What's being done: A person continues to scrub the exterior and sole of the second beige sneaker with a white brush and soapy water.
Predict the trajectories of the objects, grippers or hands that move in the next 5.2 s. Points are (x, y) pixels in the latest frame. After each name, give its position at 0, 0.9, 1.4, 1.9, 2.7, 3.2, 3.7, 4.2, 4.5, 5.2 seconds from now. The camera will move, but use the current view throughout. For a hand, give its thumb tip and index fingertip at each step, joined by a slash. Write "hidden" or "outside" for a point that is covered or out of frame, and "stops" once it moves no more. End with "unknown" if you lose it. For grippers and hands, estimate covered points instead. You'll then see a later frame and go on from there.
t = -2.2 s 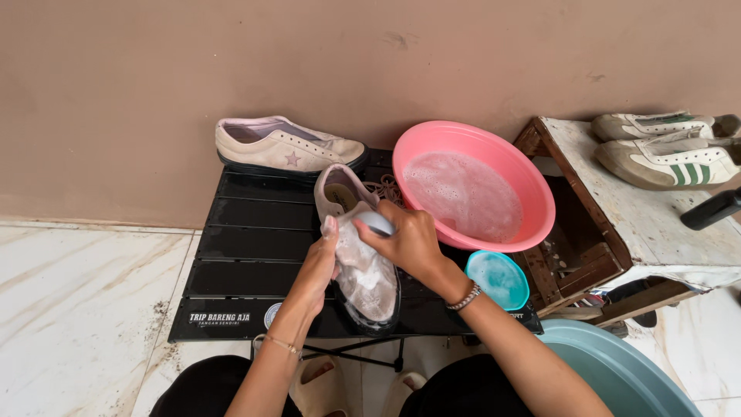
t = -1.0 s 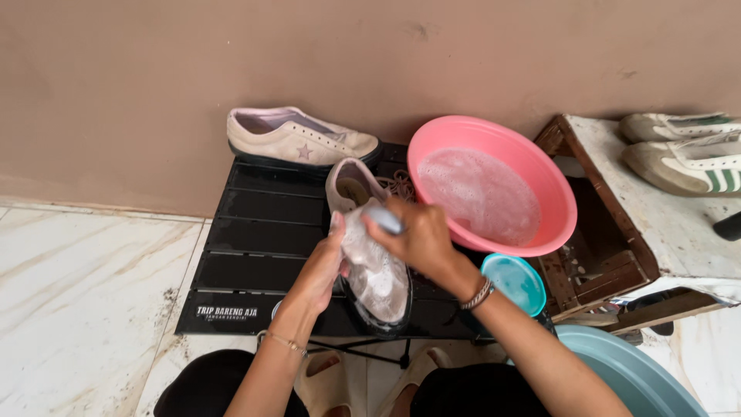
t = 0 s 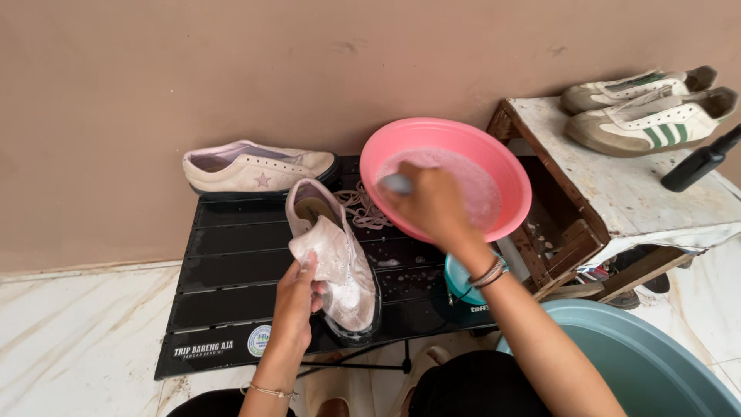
beige suede sneaker: (336, 259) (337, 261) (337, 253) (337, 257) (334, 264) (332, 263) (337, 258) (336, 260) (319, 262) (311, 266)
white scrub brush: (396, 184) (348, 251) (352, 283) (360, 249) (354, 254) (352, 245) (390, 236) (386, 269) (360, 274) (356, 253)
left hand: (313, 255)/(324, 257) (319, 252)/(329, 253) (324, 251)/(334, 253) (312, 250)/(324, 253) (327, 246)/(334, 259) (331, 251)/(336, 262) (385, 342)/(377, 319) (343, 305)/(345, 284) (323, 283)/(323, 269) (281, 280)/(283, 276)
right hand: (381, 186)/(398, 185) (337, 258)/(350, 251) (349, 299)/(355, 281) (353, 256)/(365, 243) (336, 252)/(343, 255) (334, 247)/(342, 245) (374, 228)/(382, 231) (368, 286)/(382, 269) (344, 294)/(354, 280) (338, 245)/(350, 234)

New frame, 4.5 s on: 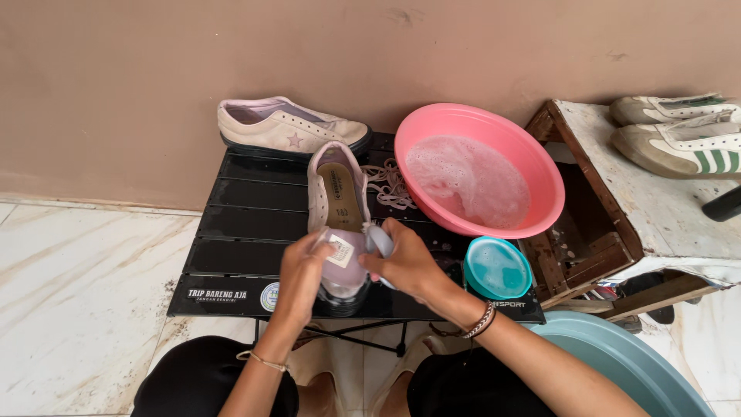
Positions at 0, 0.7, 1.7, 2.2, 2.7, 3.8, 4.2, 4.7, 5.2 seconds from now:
white scrub brush: (379, 243) (374, 224) (454, 197) (333, 269) (338, 283) (342, 283) (352, 260) (334, 286) (346, 261)
left hand: (341, 247)/(342, 233) (297, 240)/(299, 237) (329, 286)/(320, 255) (316, 268)/(322, 254) (311, 246)/(316, 229) (322, 254)/(320, 234) stops
right hand: (360, 260)/(372, 249) (357, 213)/(369, 205) (445, 196)/(453, 188) (318, 272)/(329, 271) (328, 290)/(335, 282) (334, 290)/(338, 283) (345, 269)/(347, 263) (325, 301)/(327, 289) (336, 272)/(337, 263)

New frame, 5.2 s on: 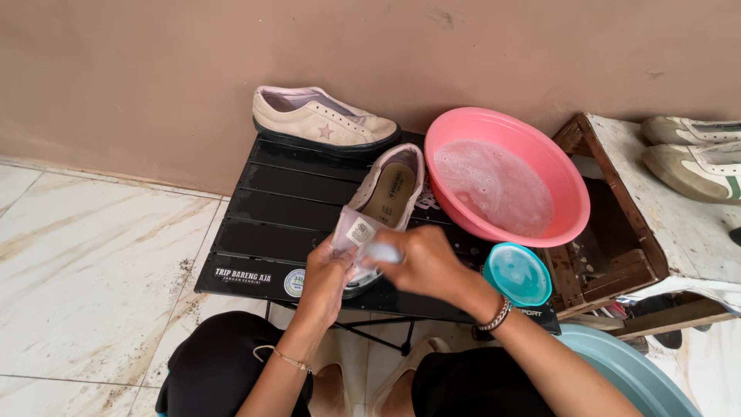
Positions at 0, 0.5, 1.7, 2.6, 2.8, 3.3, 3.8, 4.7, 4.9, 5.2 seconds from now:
beige suede sneaker: (377, 215) (378, 208) (375, 195) (374, 195) (379, 199) (382, 199) (383, 202) (357, 220) (371, 199) (372, 201)
white scrub brush: (381, 253) (373, 243) (372, 217) (367, 222) (368, 235) (363, 235) (369, 241) (363, 216) (355, 235) (346, 243)
left hand: (356, 246)/(354, 226) (337, 233)/(344, 226) (365, 267)/(366, 244) (366, 260)/(367, 237) (358, 259)/(360, 236) (360, 261)/(363, 239) (353, 262)/(358, 241) (346, 271)/(348, 256) (353, 270)/(348, 258) (347, 271)/(346, 263)
right hand: (371, 263)/(373, 254) (368, 255)/(367, 240) (365, 223)/(371, 218) (359, 228)/(357, 221) (353, 243)/(348, 235) (351, 239)/(353, 236) (351, 246)/(353, 243) (362, 223)/(365, 210) (347, 245)/(346, 227) (336, 257)/(334, 240)

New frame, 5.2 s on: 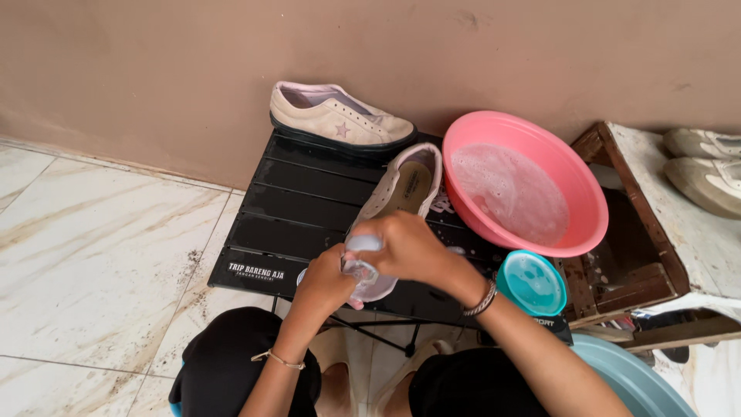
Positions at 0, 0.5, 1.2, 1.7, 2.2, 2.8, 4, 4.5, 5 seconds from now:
beige suede sneaker: (390, 203) (378, 204) (391, 196) (390, 200) (391, 201) (389, 217) (398, 226) (389, 208) (382, 204)
white scrub brush: (362, 244) (376, 225) (380, 229) (384, 241) (382, 238) (417, 251) (448, 226) (408, 228) (399, 220)
left hand: (362, 273)/(360, 264) (364, 263)/(366, 247) (365, 263)/(368, 248) (363, 263)/(369, 249) (365, 264)/(369, 250) (359, 258)/(361, 244) (366, 237)/(382, 210) (367, 224)/(376, 228) (360, 214)/(369, 215)
right hand: (352, 258)/(350, 241) (369, 232)/(370, 218) (370, 238)/(370, 223) (361, 245)/(355, 234) (362, 245)/(365, 230) (396, 240)/(397, 231) (424, 211)/(429, 204) (382, 231)/(386, 213) (375, 223)/(381, 216)

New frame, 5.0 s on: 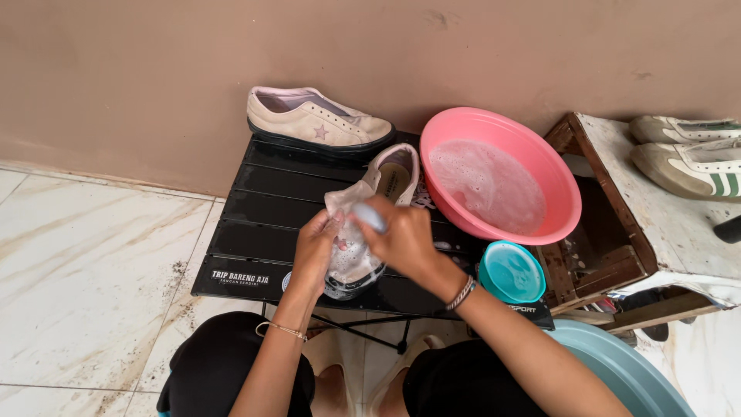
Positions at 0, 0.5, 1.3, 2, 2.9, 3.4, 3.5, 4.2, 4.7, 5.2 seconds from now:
beige suede sneaker: (361, 203) (369, 213) (376, 216) (388, 214) (399, 226) (394, 227) (391, 225) (393, 220) (390, 213) (389, 213)
white scrub brush: (368, 215) (359, 256) (433, 266) (473, 285) (473, 285) (473, 285) (473, 285) (473, 285) (473, 285) (451, 259)
small teal bowl: (512, 272) (512, 272) (512, 272) (514, 273) (482, 257) (456, 242) (451, 240) (535, 283) (530, 271) (530, 271)
left hand: (339, 214)/(349, 215) (334, 220)/(340, 222) (358, 244)/(366, 223) (384, 266)/(377, 227) (384, 272)/(389, 253) (363, 269)/(370, 253) (366, 267)/(365, 254) (382, 263)/(361, 253) (383, 283)/(347, 245) (392, 288)/(339, 234)
right hand: (353, 222)/(359, 215) (342, 260)/(345, 247) (417, 245)/(426, 242) (528, 278)/(553, 274) (498, 250)/(486, 228) (477, 234)/(464, 216) (473, 233)/(461, 212) (559, 289)/(546, 269) (528, 247)/(537, 249) (423, 241)/(423, 234)

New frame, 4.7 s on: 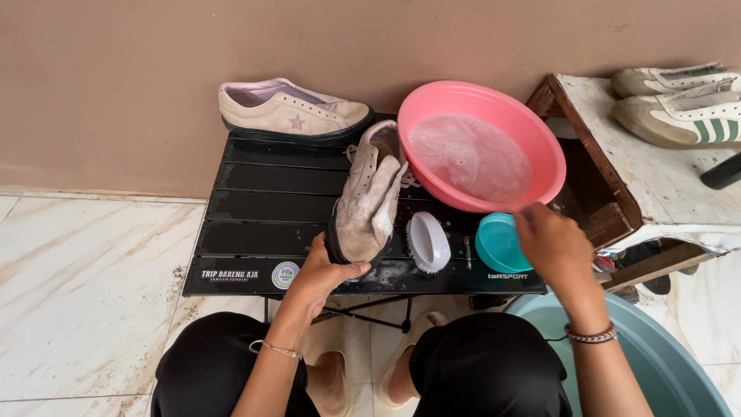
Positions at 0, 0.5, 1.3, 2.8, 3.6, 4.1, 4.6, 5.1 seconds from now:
beige suede sneaker: (370, 197) (367, 197) (370, 185) (372, 184) (364, 194) (366, 179) (356, 189) (368, 194)
white scrub brush: (428, 242) (411, 233) (350, 222) (371, 198) (385, 212) (329, 193) (364, 204) (330, 220)
left hand: (369, 267)/(332, 233) (376, 270)/(322, 223) (368, 262)/(325, 218) (377, 265)/(328, 217) (366, 264)/(320, 233) (368, 260)/(322, 231) (365, 259)/(327, 226) (327, 219)/(318, 216)
right hand: (510, 217)/(520, 218) (403, 221)/(404, 214) (339, 245)/(356, 245) (360, 219)/(371, 215) (382, 209)/(385, 211) (333, 203)/(341, 201) (368, 194)/(369, 196) (386, 190)/(382, 185)

